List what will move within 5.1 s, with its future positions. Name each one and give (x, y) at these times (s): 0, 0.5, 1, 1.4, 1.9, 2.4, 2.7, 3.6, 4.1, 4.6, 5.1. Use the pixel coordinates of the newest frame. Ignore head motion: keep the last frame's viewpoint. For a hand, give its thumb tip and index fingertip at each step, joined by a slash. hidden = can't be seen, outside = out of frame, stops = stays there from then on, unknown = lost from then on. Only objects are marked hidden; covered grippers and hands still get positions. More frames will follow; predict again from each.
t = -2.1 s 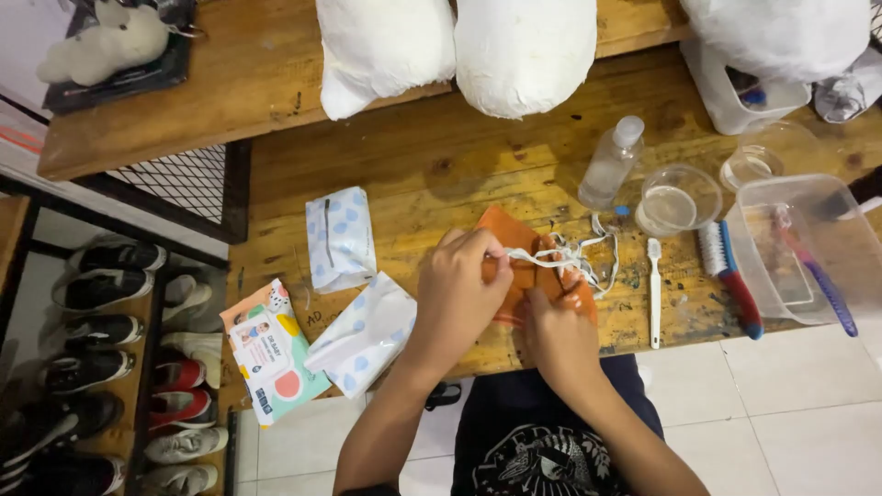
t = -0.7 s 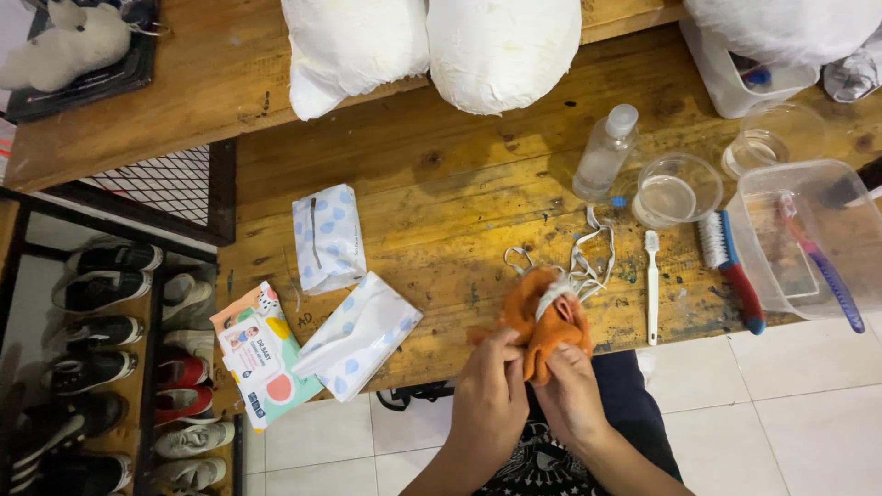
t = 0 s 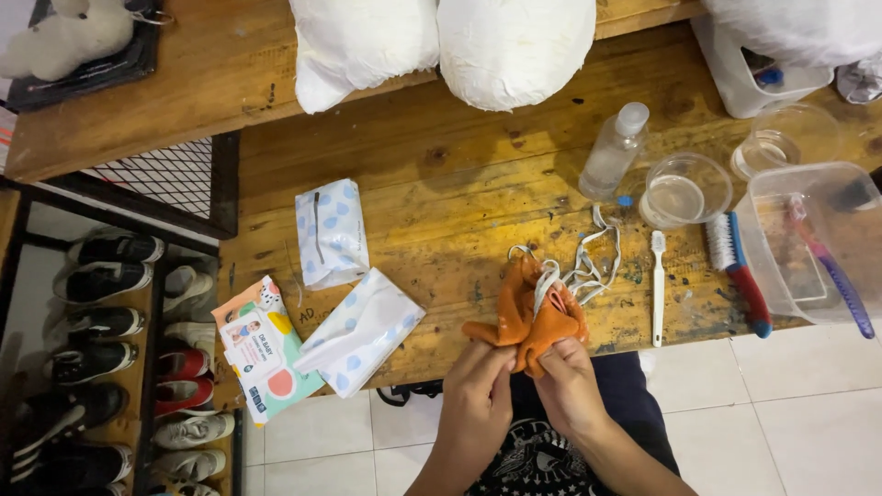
orange cloth: (535, 316) (509, 335) (535, 277) (522, 287) (519, 297) (525, 277) (491, 283) (481, 305) (475, 288) (480, 304) (472, 311)
white shoelaces: (582, 269) (564, 280) (533, 315) (517, 319) (546, 265) (505, 341) (482, 340) (476, 357) (453, 369) (443, 383) (458, 373)
left hand: (508, 360)/(521, 354) (500, 386)/(519, 388) outside (502, 401)/(497, 375) (507, 351)/(505, 363) (475, 416)/(468, 431) (432, 440)/(439, 452) (472, 383)/(465, 390) (425, 464)/(421, 468) (427, 410)/(418, 390) (442, 380)/(453, 368)
right hand: (535, 342)/(529, 357) (517, 344)/(516, 327) (550, 276)/(547, 252) (537, 304)/(542, 313) (519, 320)/(535, 338) (525, 286)/(531, 273) (505, 286)/(506, 270) (494, 317)/(490, 322) (478, 310)/(486, 314) (479, 338)/(474, 317) (467, 347)/(461, 327)

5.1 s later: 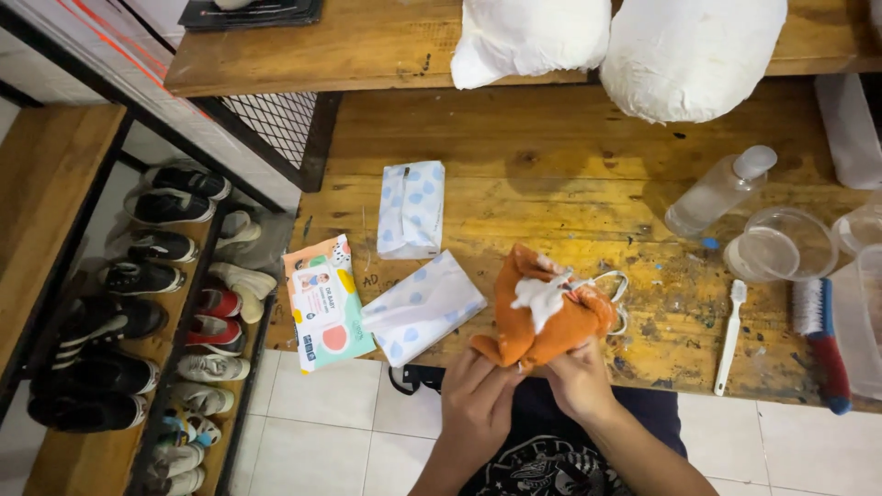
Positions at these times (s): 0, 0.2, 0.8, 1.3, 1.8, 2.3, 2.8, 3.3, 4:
orange cloth: (546, 311) (536, 314) (565, 268) (530, 311) (536, 307) (555, 293) (553, 287) (573, 235) (594, 267)
white shoelaces: (524, 366) (517, 366) (507, 366) (479, 384) (506, 367) (523, 377) (502, 383) (468, 426) (456, 439)
left hand: (513, 368)/(524, 359) (508, 375)/(517, 379) (452, 449)/(460, 448) (483, 384)/(471, 370) (500, 371)/(507, 380) (497, 424)/(499, 434) (471, 441)/(474, 455) (436, 466)/(442, 472) (440, 456)/(451, 464)
right hand: (534, 344)/(530, 324) (532, 336)/(531, 333) (555, 287)/(563, 293) (525, 337)/(524, 323) (518, 338)/(516, 320) (545, 311)/(552, 313) (537, 303)/(544, 319) (554, 253)/(546, 237) (620, 228)/(609, 252)

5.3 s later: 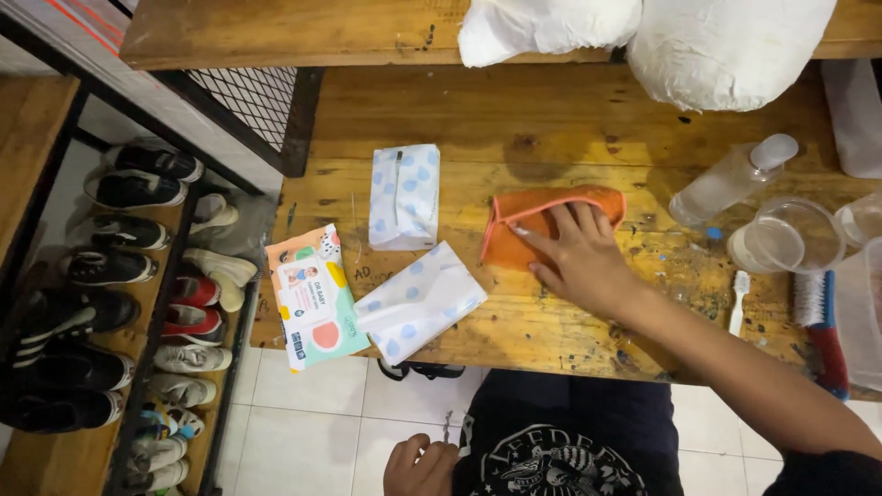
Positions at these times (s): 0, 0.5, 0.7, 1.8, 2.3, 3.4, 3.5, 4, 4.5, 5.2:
orange cloth: (549, 225) (583, 192) (548, 181) (596, 233) (574, 212) (579, 229) (579, 228) (580, 231) (559, 235) (552, 243)
white shoelaces: (453, 434) (462, 419) (463, 419) (468, 414) (465, 416) (467, 415) (470, 414) (465, 422) (470, 415) (472, 421)
left hand: (433, 450)/(453, 454) (433, 450)/(449, 457) (435, 451)/(453, 459) (454, 445)/(457, 453) (455, 446)/(455, 456) (449, 443)/(456, 454) (452, 443)/(458, 452) stops
right hand: (529, 264)/(513, 228) (574, 217)/(562, 195) (552, 212)/(531, 186) (622, 271)/(593, 251) (588, 232)/(563, 189) (613, 229)/(599, 206) (620, 235)/(599, 203) (616, 253)/(579, 211) (560, 230)/(536, 205) (556, 230)/(528, 217)

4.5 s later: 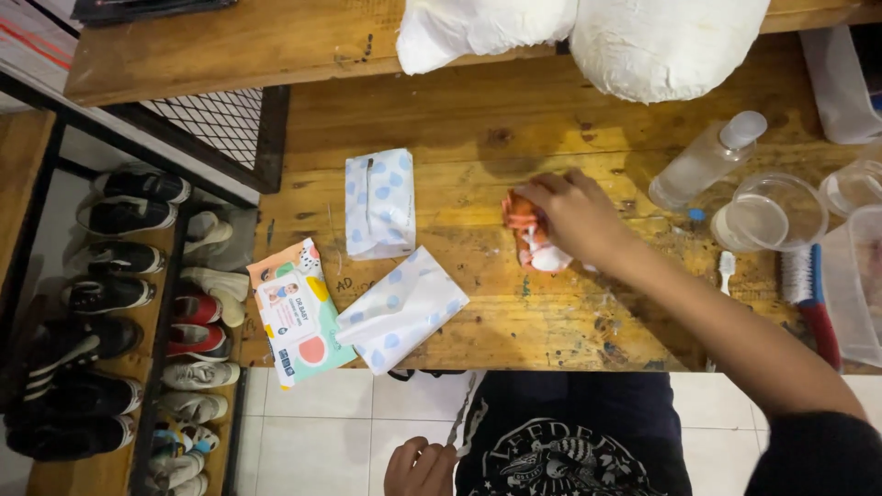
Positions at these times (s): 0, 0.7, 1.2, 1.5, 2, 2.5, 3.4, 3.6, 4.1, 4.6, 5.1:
orange cloth: (535, 231) (529, 240) (542, 221) (542, 211) (561, 210) (569, 219) (535, 231) (508, 227) (558, 307) (614, 272) (580, 242)
right hand: (536, 225)/(509, 203) (531, 226)/(503, 216) (568, 188)/(550, 181) (573, 183)/(558, 186) (600, 187)/(590, 179) (622, 203)/(614, 210) (558, 238)/(519, 212) (521, 224)/(479, 216) (573, 284)/(534, 314) (648, 263)/(646, 251) (587, 280)/(593, 215)

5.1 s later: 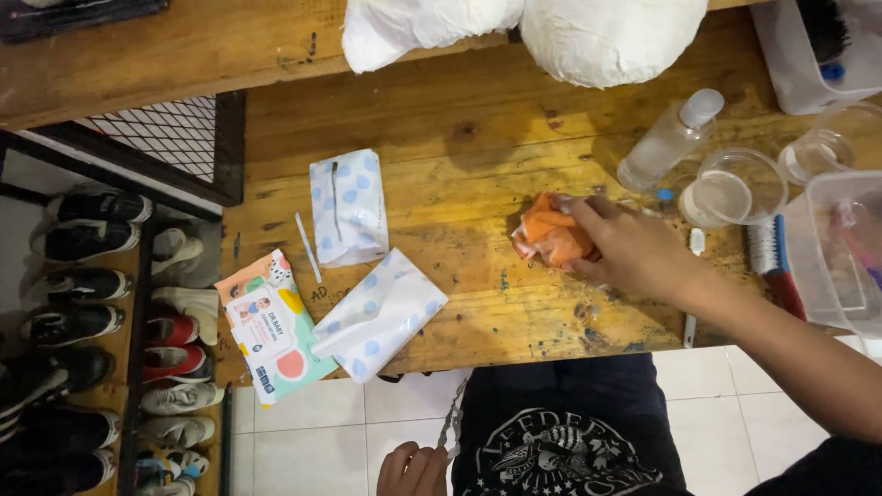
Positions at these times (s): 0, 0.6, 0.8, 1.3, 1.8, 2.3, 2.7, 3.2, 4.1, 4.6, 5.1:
orange cloth: (553, 231) (600, 269) (542, 310) (547, 134) (551, 321) (536, 128) (524, 203) (595, 231) (548, 136) (548, 136) (527, 127)
white shoelaces: (452, 417) (457, 414) (458, 419) (451, 422) (453, 415) (454, 418) (455, 415) (459, 408) (546, 417) (577, 419) (558, 412)
left hand: (445, 452)/(444, 456) (442, 446)/(446, 451) (442, 445)/(448, 447) (430, 453)/(436, 452) (432, 446)/(440, 445) (431, 447)/(442, 447) (442, 441)/(440, 444) (445, 435)/(448, 438) (530, 419)/(526, 413) (575, 420)/(566, 412) (547, 401)/(541, 403)
right hand: (563, 269)/(564, 204) (605, 300)/(622, 264) (552, 330)/(551, 294) (553, 159)/(575, 130) (579, 337)/(554, 314) (547, 149)/(555, 116) (564, 210)/(528, 187) (594, 260)/(598, 218) (614, 219)/(577, 215) (610, 228)/(575, 172) (539, 134)/(559, 120)

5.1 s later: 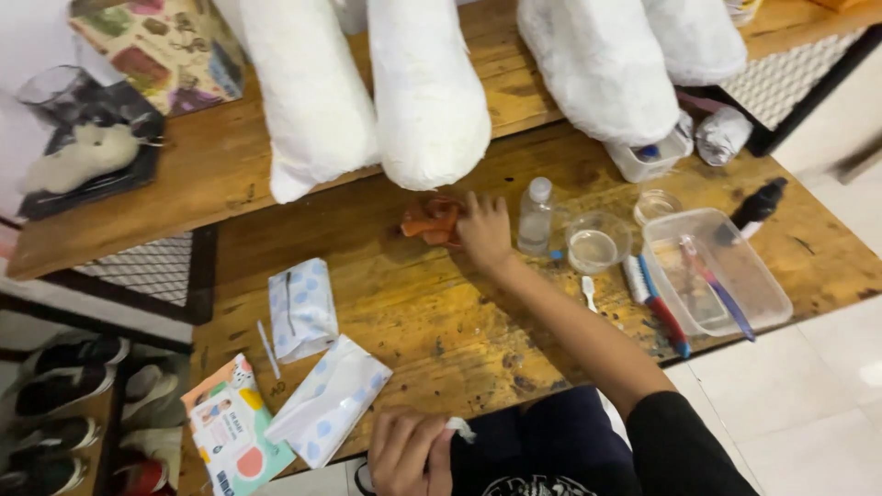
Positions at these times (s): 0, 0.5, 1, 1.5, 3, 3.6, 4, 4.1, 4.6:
white shoelaces: (460, 430) (488, 368) (529, 363) (528, 357) (520, 312) (445, 186) (477, 179) (479, 177) (456, 288)
left hand: (446, 419)/(450, 427) (491, 347)/(482, 370) (517, 363)/(512, 382) (507, 394)/(529, 394) (455, 295)/(468, 293) (491, 263)/(458, 222) (464, 254)/(473, 262) (466, 253)/(469, 270) (381, 257)/(390, 249)
right hand: (451, 225)/(463, 212) (512, 313)/(490, 330) (551, 383)/(544, 378) (569, 305)/(566, 292) (545, 333)/(527, 341) (455, 150)/(437, 124) (465, 197)/(455, 174) (469, 201)/(472, 179) (540, 370)/(524, 314)

